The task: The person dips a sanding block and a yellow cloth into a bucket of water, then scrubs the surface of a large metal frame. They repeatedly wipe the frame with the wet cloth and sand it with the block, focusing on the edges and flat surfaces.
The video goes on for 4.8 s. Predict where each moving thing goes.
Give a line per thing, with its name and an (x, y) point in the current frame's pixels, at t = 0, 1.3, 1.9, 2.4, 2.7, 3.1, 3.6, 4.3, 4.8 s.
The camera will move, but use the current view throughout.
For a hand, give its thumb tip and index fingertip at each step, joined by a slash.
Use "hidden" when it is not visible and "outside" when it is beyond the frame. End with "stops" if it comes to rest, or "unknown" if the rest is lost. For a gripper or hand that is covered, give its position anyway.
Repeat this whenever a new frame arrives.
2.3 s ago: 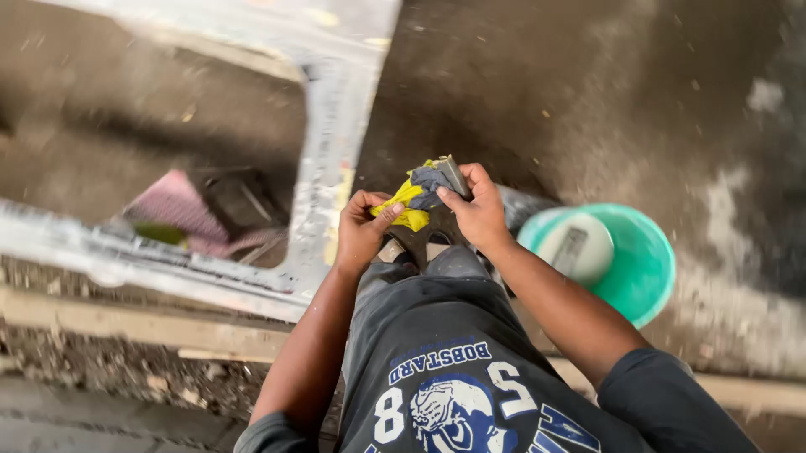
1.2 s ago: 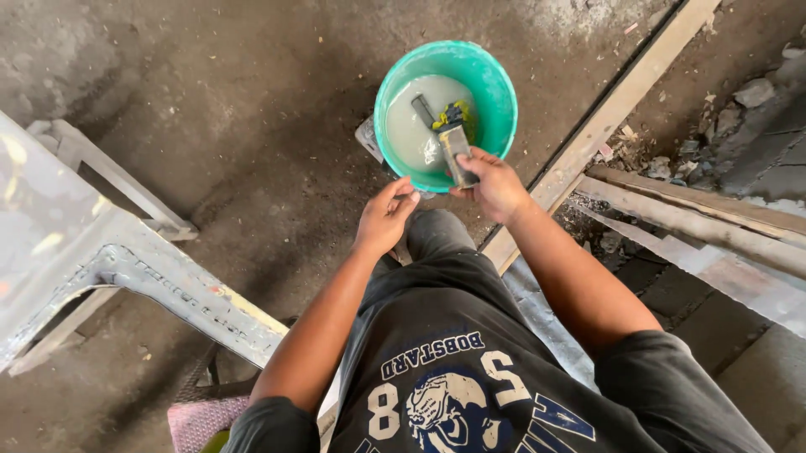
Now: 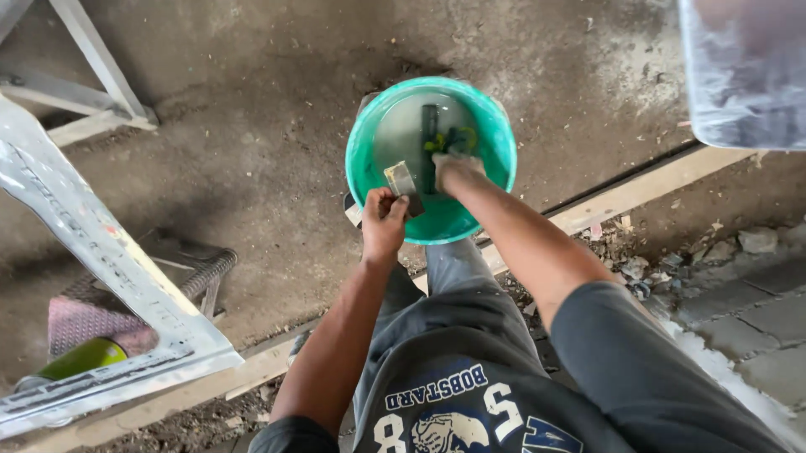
sanding block: (403, 186) (385, 183) (380, 179) (403, 188) (385, 193) (394, 188) (343, 235) (279, 295) (303, 282)
yellow and gray cloth: (453, 142) (429, 155) (413, 170) (417, 162) (434, 169) (431, 196) (433, 203) (230, 259) (233, 197)
left hand: (405, 197)/(397, 196) (393, 196)/(381, 195) (389, 190)/(376, 188) (421, 189)/(409, 184) (396, 205)/(383, 203) (396, 196)/(385, 195) (429, 223)/(419, 211) (289, 296)/(289, 301) (309, 285)/(310, 289)
right hand: (438, 179)/(435, 161) (431, 136)/(441, 130) (443, 191)/(441, 177) (430, 142)/(433, 142) (429, 175)/(446, 154) (453, 217)/(449, 199) (442, 203)/(439, 190) (209, 267)/(219, 252) (260, 208)/(227, 211)

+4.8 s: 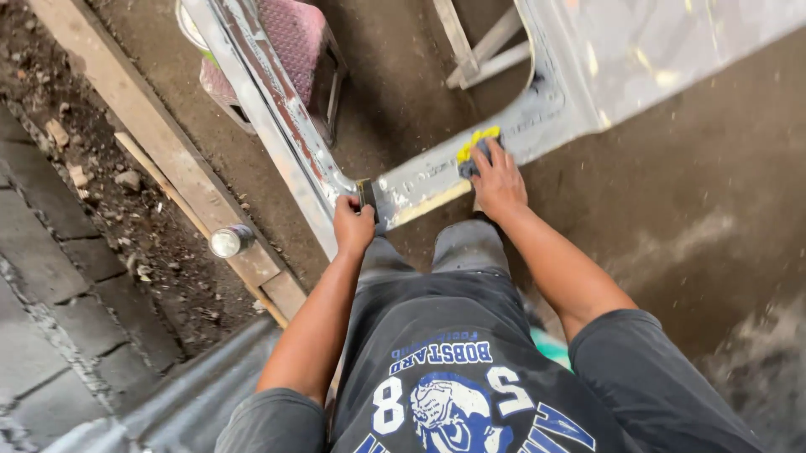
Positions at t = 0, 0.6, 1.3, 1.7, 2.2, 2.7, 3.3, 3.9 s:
sanding block: (366, 198) (339, 229) (310, 254) (302, 258) (434, 223) (450, 204) (432, 216) (379, 233)
yellow and gray cloth: (477, 148) (362, 200) (386, 199) (340, 235) (483, 153) stops
left hand: (367, 206)/(357, 204) (346, 236)/(335, 242) (319, 256)/(309, 261) (308, 264)/(298, 269) (431, 249)/(431, 230) (444, 231)/(448, 206) (460, 242)/(441, 213) (423, 253)/(386, 229)
right hand: (475, 181)/(473, 149) (374, 235)/(352, 217) (393, 217)/(375, 212) (356, 249)/(338, 250) (489, 175)/(473, 152) (486, 171)/(473, 144) stops

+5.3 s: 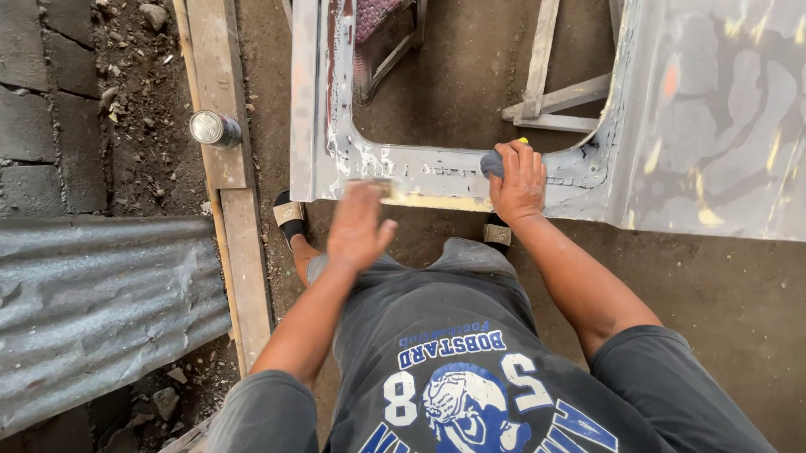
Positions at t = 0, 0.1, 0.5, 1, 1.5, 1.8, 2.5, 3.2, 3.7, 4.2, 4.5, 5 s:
sanding block: (370, 189) (355, 185) (385, 191) (374, 198) (366, 195) (426, 198) (401, 187) (381, 188) (358, 182) (353, 186) (427, 181) (403, 155)
left hand: (393, 222)/(381, 191) (388, 215)/(358, 182) (403, 227)/(389, 187) (397, 236)/(381, 195) (395, 234)/(374, 192) (448, 248)/(433, 197) (425, 231)/(418, 186) (417, 227)/(395, 183) (401, 217)/(375, 176) (388, 218)/(362, 180) (446, 228)/(445, 184) (433, 201)/(421, 154)

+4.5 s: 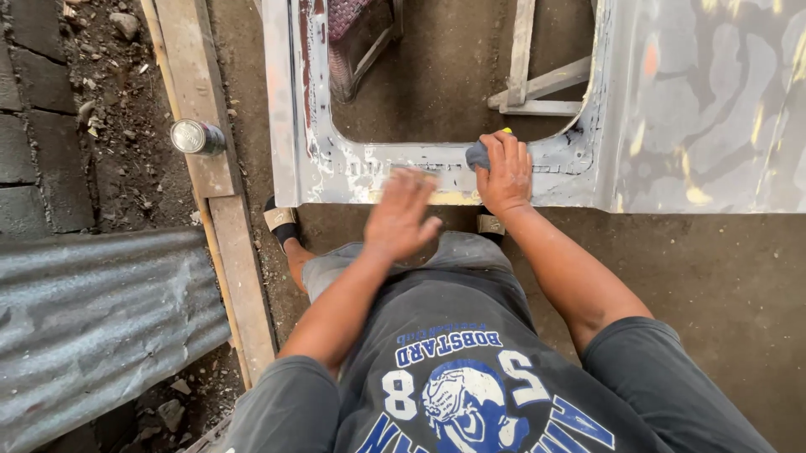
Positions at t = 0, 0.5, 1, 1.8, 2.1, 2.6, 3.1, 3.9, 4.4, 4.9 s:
sanding block: (414, 177) (388, 153) (370, 159) (438, 155) (349, 157) (344, 162) (341, 164) (441, 159) (441, 159) (332, 167)
yellow and gray cloth: (486, 151) (486, 151) (487, 154) (486, 152) (487, 152) (487, 152) (485, 152) (486, 153) (486, 153) (397, 154)
left hand: (437, 224)/(433, 180) (421, 198)/(406, 151) (409, 201)/(388, 156) (466, 208)/(449, 156) (401, 194)/(373, 152) (387, 194)/(357, 156) (392, 200)/(369, 159) (472, 213)/(456, 160) (474, 216)/(462, 163) (378, 204)/(345, 164)
right hand: (479, 170)/(484, 138) (479, 171)/(482, 138) (481, 170)/(484, 137) (480, 171)/(484, 139) (479, 173)/(482, 141) (480, 171)/(484, 139) (479, 172)/(482, 138) (482, 170)/(482, 139) (481, 171)/(483, 139) (394, 172)/(382, 144)

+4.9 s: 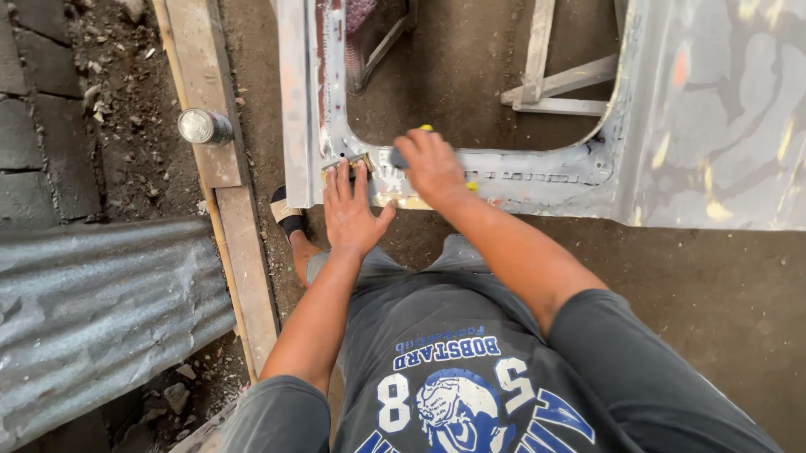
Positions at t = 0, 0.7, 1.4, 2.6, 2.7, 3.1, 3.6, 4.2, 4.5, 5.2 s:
sanding block: (346, 165) (403, 187) (397, 197) (388, 195) (454, 202) (374, 210) (371, 207) (362, 208) (347, 208) (380, 201)
yellow and gray cloth: (413, 152) (516, 166) (520, 170) (545, 164) (541, 164) (541, 164) (540, 161) (480, 167) (390, 175) (473, 179)
left hand: (392, 204)/(359, 162) (427, 231)/(411, 182) (415, 243)/(408, 195) (418, 242)/(402, 191) (468, 255)/(469, 201) (392, 254)/(390, 208) (383, 254)/(381, 208) (380, 253)/(371, 209) (380, 247)/(358, 204) (398, 242)/(397, 200)
right hand: (410, 171)/(398, 142) (507, 182)/(514, 153) (516, 182)/(520, 157) (533, 177)/(549, 152) (529, 178)/(546, 152) (529, 178)/(544, 152) (530, 177)/(544, 150) (468, 184)/(471, 159) (389, 204)/(375, 192) (466, 195)/(468, 172)

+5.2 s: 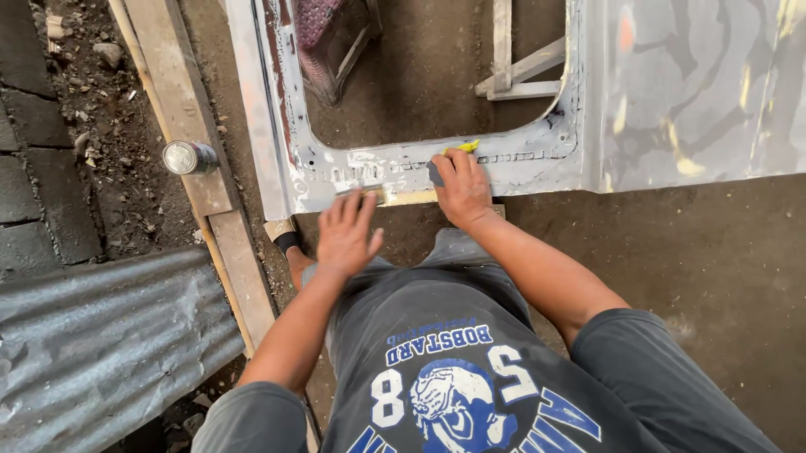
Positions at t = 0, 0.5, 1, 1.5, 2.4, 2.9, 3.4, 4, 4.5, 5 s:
sanding block: (360, 198) (386, 188) (402, 163) (397, 157) (473, 149) (454, 147) (421, 153) (449, 153) (457, 157) (451, 156)
yellow and gray cloth: (448, 164) (460, 176) (423, 189) (401, 183) (368, 168) (370, 167) (371, 167) (372, 168) (367, 173) (365, 171)
left hand: (384, 236)/(376, 194) (381, 207)/(386, 180) (397, 174)/(395, 144) (417, 195)/(404, 166) (385, 187)/(365, 172) (383, 188)/(364, 172) (384, 188)/(364, 171) (386, 186)/(368, 169) (379, 186)/(365, 154) (377, 184)/(362, 158)
right hand: (444, 181)/(441, 157) (458, 166)/(459, 146) (415, 163)/(411, 161) (405, 156)/(400, 149) (473, 164)/(479, 153) (454, 157)/(456, 157) (427, 163)/(425, 163) (455, 162)/(447, 161) (463, 168)/(454, 166) (458, 166)/(447, 162)

